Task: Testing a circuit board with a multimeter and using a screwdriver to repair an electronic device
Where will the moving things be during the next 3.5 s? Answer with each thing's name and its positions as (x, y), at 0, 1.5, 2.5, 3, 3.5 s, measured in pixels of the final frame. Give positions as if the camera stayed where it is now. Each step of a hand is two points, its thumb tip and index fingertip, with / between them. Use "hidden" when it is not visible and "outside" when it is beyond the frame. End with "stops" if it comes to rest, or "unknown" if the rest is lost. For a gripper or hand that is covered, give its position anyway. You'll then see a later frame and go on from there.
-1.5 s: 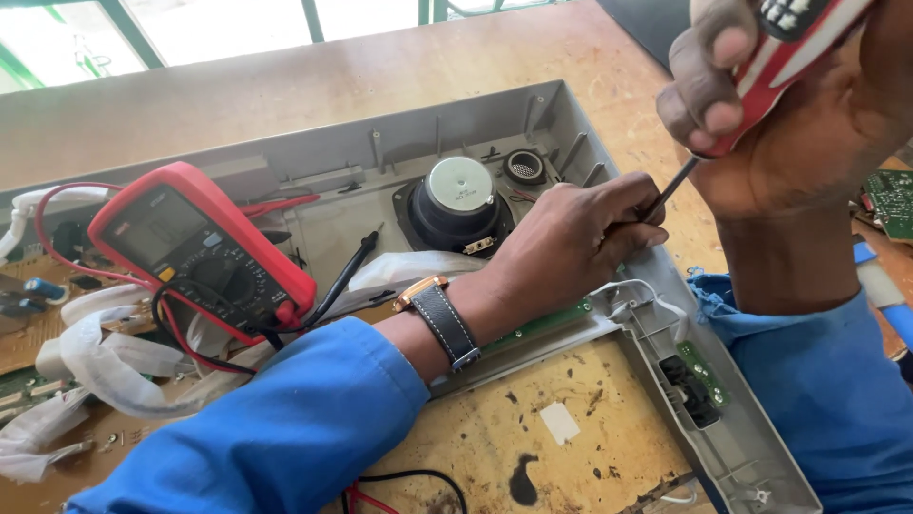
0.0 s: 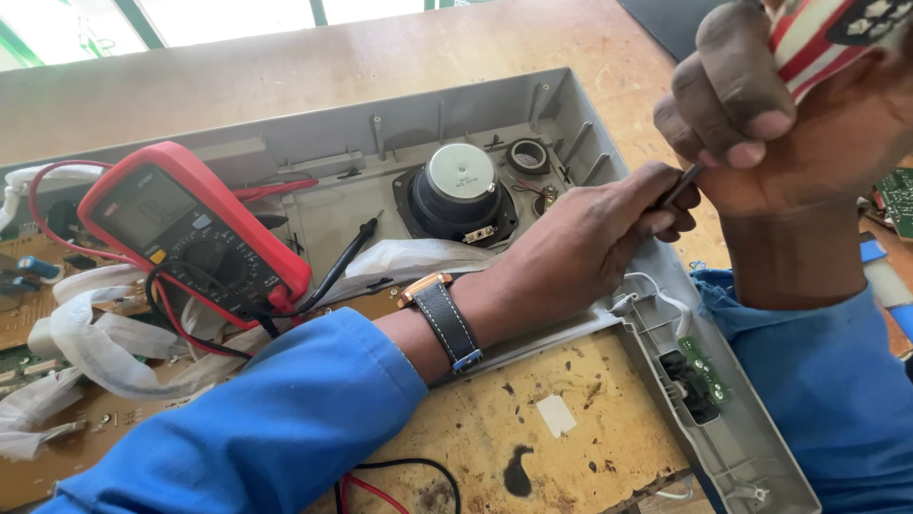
stars-and-stripes handled screwdriver: (735, 128) (765, 105) (759, 103) (745, 113) (714, 120)
left hand: (646, 217)/(672, 210) (623, 269)/(617, 244) (578, 135)/(568, 154) (520, 180)/(495, 187) (590, 194)/(598, 167)
right hand: (903, 36)/(751, 52) outside/(818, 4) outside/(818, 20) outside (824, 5)/(733, 29)

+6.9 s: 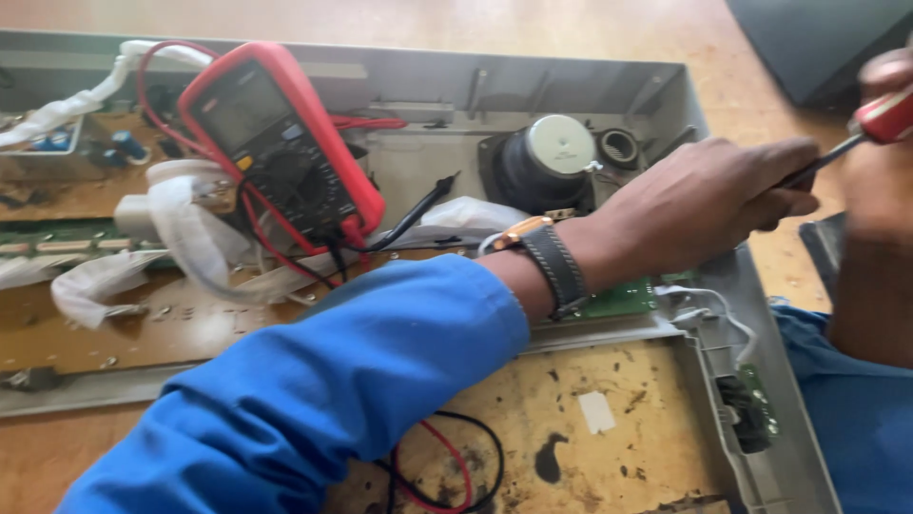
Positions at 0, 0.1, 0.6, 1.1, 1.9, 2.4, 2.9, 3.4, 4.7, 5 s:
stars-and-stripes handled screwdriver: (872, 126) (878, 133) (906, 134) (908, 138) (894, 127) (889, 121) (888, 108) (881, 135) (883, 143) (872, 143)
left hand: (818, 206)/(800, 183) (779, 207)/(800, 194) (812, 191)/(822, 187) (812, 192)/(822, 186) (847, 204)/(774, 182) (791, 195)/(816, 154) (795, 195)/(766, 170) (799, 217)/(755, 178) (706, 167)/(745, 153) (743, 219)/(720, 210)
right hand: outside outside outside outside outside outside/(899, 75) (893, 36)/outside outside outside outside

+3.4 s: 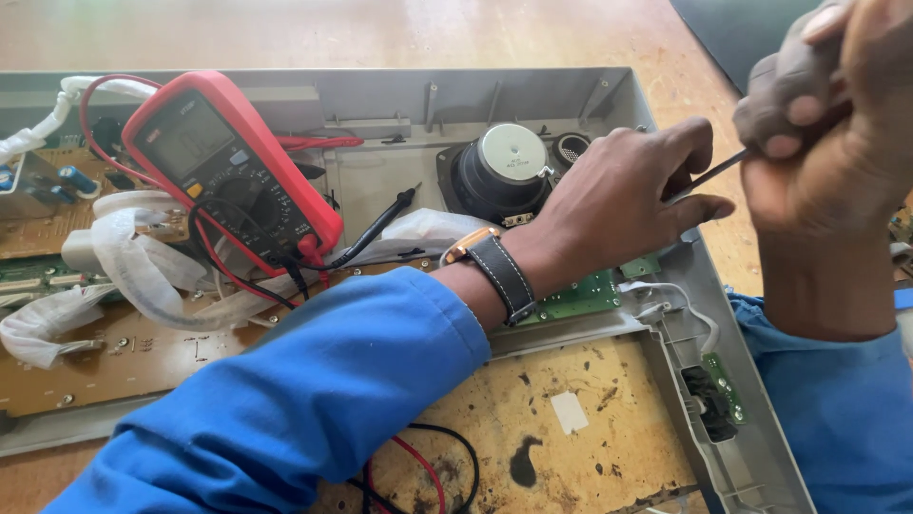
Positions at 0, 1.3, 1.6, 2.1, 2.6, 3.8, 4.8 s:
stars-and-stripes handled screwdriver: (787, 130) (782, 138) (780, 138) (779, 146) (775, 90) (780, 118) (785, 102)
left hand: (732, 212)/(687, 176) (642, 168)/(677, 152) (682, 216)/(660, 209) (681, 207)/(647, 206) (671, 201)/(652, 210) (711, 201)/(696, 184) (692, 195)/(687, 184)
right hand: (870, 13)/(820, 55) (892, 31)/(814, 76) (896, 27)/(814, 76) (904, 30)/(815, 81) outside outside outside

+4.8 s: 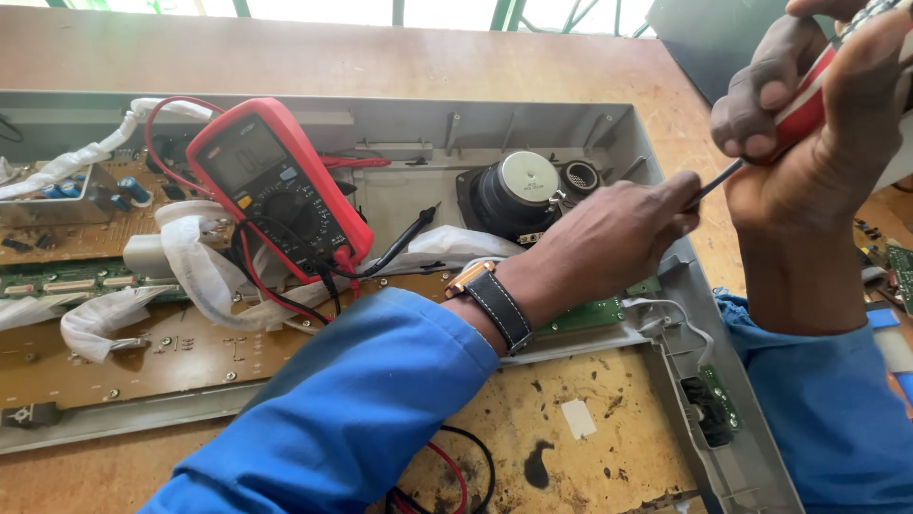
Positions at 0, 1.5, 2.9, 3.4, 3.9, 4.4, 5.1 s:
stars-and-stripes handled screwdriver: (765, 147) (835, 140) (737, 186) (725, 189) (726, 189) (719, 191) (729, 190)
left hand: (687, 222)/(683, 213) (619, 247)/(641, 241) (612, 262)/(610, 273) (630, 263)/(621, 252) (625, 292)/(627, 268) (652, 316)/(626, 270) (647, 309)/(627, 266)
right hand: (876, 52)/(790, 22) outside/(894, 33) (700, 92)/(670, 126) (678, 101)/(660, 127) (672, 102)/(671, 126) (660, 107)/(673, 134) (676, 100)/(686, 124)

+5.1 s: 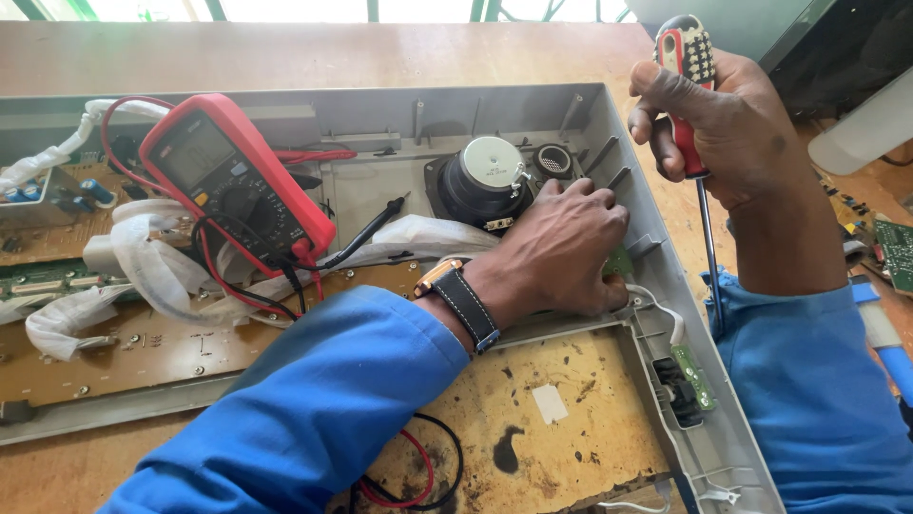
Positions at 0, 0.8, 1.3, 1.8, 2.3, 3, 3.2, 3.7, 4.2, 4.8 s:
stars-and-stripes handled screwdriver: (693, 161) (727, 150) (850, 101) (696, 145) (690, 156) (684, 155) (702, 155) (707, 153) (702, 141) (707, 141)
left hand: (622, 288)/(602, 246) (556, 231)/(564, 243) (572, 237)/(618, 217) (596, 245)/(594, 241) (594, 247)/(593, 245) (593, 248)/(584, 249) (593, 248)/(591, 246) (641, 212)/(663, 218) (640, 217)/(646, 214) (639, 216)/(632, 206)
right hand: (635, 71)/(649, 96) (710, 23)/(691, 64) outside outside/(743, 16) outside/(726, 42) outside outside/(819, 11) outside/(800, 7) outside/(758, 3) (742, 59)/(725, 44)

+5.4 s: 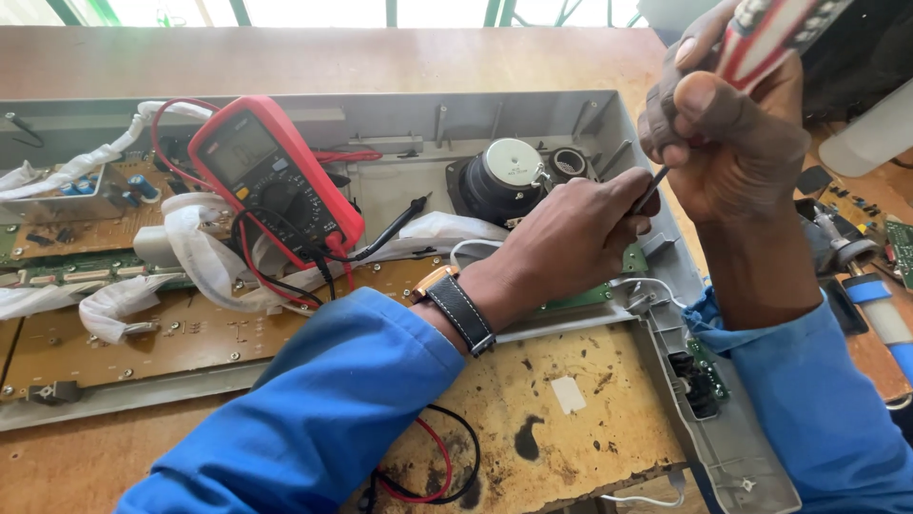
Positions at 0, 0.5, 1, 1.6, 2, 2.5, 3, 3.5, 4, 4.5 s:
stars-and-stripes handled screwdriver: (690, 140) (744, 124) (734, 139) (691, 166) (693, 167) (756, 198) (762, 209) (743, 187) (732, 183) (731, 177)
left hand: (640, 219)/(632, 211) (605, 236)/(606, 236) (526, 166)/(544, 145) (630, 287)/(621, 265) (622, 276)/(621, 287) (624, 274)/(625, 280) (688, 255)/(675, 262) (690, 250)/(692, 228) (698, 271)/(665, 227) (627, 289)/(629, 262)
right hand: (682, 89)/(688, 65) outside/(802, 33) (842, 20)/(766, 55) (731, 81)/(683, 134) (751, 82)/(688, 135) (894, 94)/(865, 93) outside/(883, 30) (829, 146)/(751, 95) (776, 167)/(732, 108) (764, 142)/(725, 130)

